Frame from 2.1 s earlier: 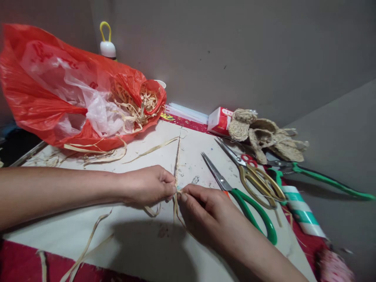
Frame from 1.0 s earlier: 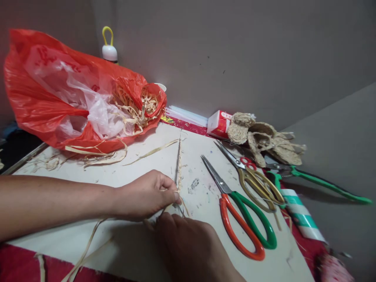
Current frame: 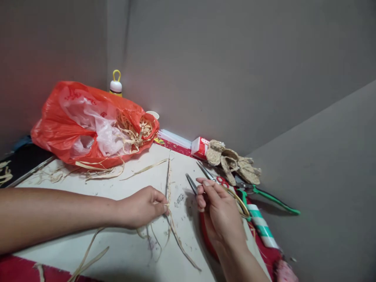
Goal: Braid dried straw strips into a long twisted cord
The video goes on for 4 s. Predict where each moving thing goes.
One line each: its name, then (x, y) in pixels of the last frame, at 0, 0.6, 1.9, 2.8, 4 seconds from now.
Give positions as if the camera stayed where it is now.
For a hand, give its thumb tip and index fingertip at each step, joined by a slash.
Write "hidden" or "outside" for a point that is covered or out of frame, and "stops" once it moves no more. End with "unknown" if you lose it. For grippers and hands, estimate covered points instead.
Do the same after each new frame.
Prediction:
long dried straw strip: (146, 168) (146, 168) (146, 168) (189, 218) (162, 255)
left hand: (173, 210)/(167, 219) (169, 212)/(163, 217) (163, 213)/(161, 219) (163, 213)/(161, 218) (169, 210)/(168, 221)
right hand: (203, 180)/(199, 181) (269, 138)/(266, 158) (181, 174)/(179, 169) (177, 188)/(179, 182) (168, 211)/(170, 217)

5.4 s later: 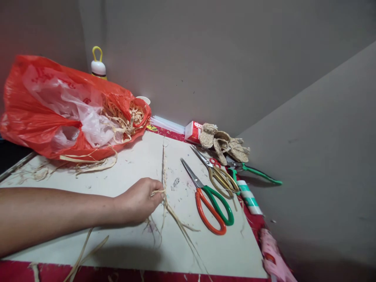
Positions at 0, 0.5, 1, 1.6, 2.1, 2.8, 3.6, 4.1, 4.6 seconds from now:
braided straw cord: (164, 180) (165, 179) (166, 176) (166, 174) (166, 174) stops
long dried straw strip: (179, 224) (175, 211) (182, 214) (173, 215) (168, 212) (159, 223) (151, 211) (141, 211) hidden
left hand: (164, 196)/(158, 204) (167, 194)/(162, 204) (169, 192)/(167, 202) (171, 191)/(168, 203) (173, 190)/(168, 204) (170, 186)/(166, 199) (172, 188)/(162, 200) (164, 188)/(158, 201) (154, 191)/(155, 203)

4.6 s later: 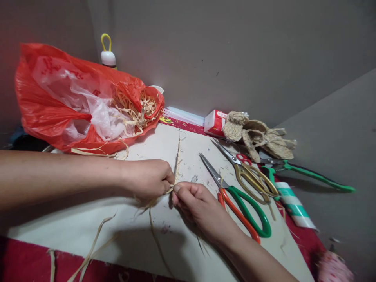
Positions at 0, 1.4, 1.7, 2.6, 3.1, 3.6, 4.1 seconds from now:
braided straw cord: (178, 168) (177, 166) (179, 167) (178, 168) (177, 170) (178, 170) (185, 165)
left hand: (167, 189)/(168, 202) (181, 207)/(181, 218) (185, 206)/(187, 213) (163, 192)/(168, 176) (180, 193)/(178, 194) (176, 183)/(172, 194) (152, 216)/(153, 218)
right hand: (173, 185)/(175, 205) (175, 185)/(177, 207) (178, 182)/(178, 203) (179, 183)/(181, 196) (177, 185)/(178, 200) (182, 184)/(186, 198) (189, 179)/(196, 193)

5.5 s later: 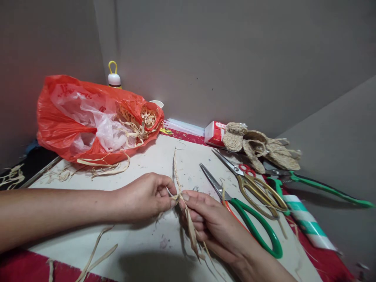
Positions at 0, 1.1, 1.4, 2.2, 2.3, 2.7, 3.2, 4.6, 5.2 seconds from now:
left hand: (178, 203)/(176, 201) (176, 204)/(174, 204) (179, 205)/(169, 207) (178, 203)/(172, 210) (179, 204)/(173, 210) (179, 197)/(171, 199) (181, 204)/(175, 208) (180, 198)/(177, 207) (181, 203)/(173, 207)
right hand: (182, 194)/(188, 208) (179, 196)/(183, 211) (179, 196)/(186, 210) (177, 196)/(181, 211) (177, 196)/(181, 210) (177, 195)/(178, 209) (178, 196)/(180, 213) (176, 201)/(180, 216) (177, 206)/(184, 223)

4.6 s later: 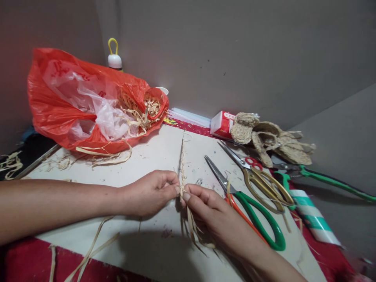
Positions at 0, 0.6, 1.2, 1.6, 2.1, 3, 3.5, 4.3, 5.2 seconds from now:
left hand: (184, 190)/(181, 199) (185, 194)/(177, 199) (185, 197)/(182, 203) (186, 195)/(184, 203) (187, 196)/(181, 202) (183, 196)/(182, 201) (179, 196)/(178, 203) (178, 202)/(178, 210) (178, 187)/(179, 194)
right hand: (180, 193)/(184, 207) (180, 198)/(188, 214) (172, 208)/(173, 226) (175, 207)/(179, 228) (170, 225)/(173, 237) (180, 200)/(172, 204) (183, 197)/(196, 214) (179, 192)/(196, 215) (180, 191)/(178, 207)

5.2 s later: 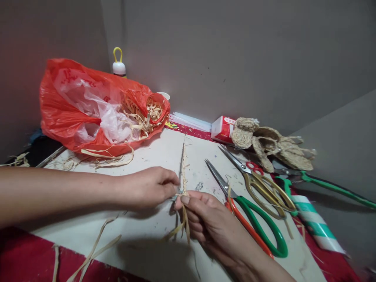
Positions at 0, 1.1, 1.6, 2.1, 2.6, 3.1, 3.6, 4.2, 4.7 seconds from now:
left hand: (178, 189)/(179, 196) (180, 200)/(176, 210) (181, 203)/(174, 208) (189, 202)/(180, 212) (194, 200)/(183, 211) (196, 200)/(181, 210) (195, 200)/(184, 212) stops
right hand: (180, 193)/(178, 209) (180, 204)/(187, 220) (183, 209)/(190, 229) (180, 218)/(177, 225) (228, 217)/(239, 251) (186, 207)/(191, 209) (184, 208)/(183, 216) (185, 198)/(188, 216) (184, 200)/(186, 211)

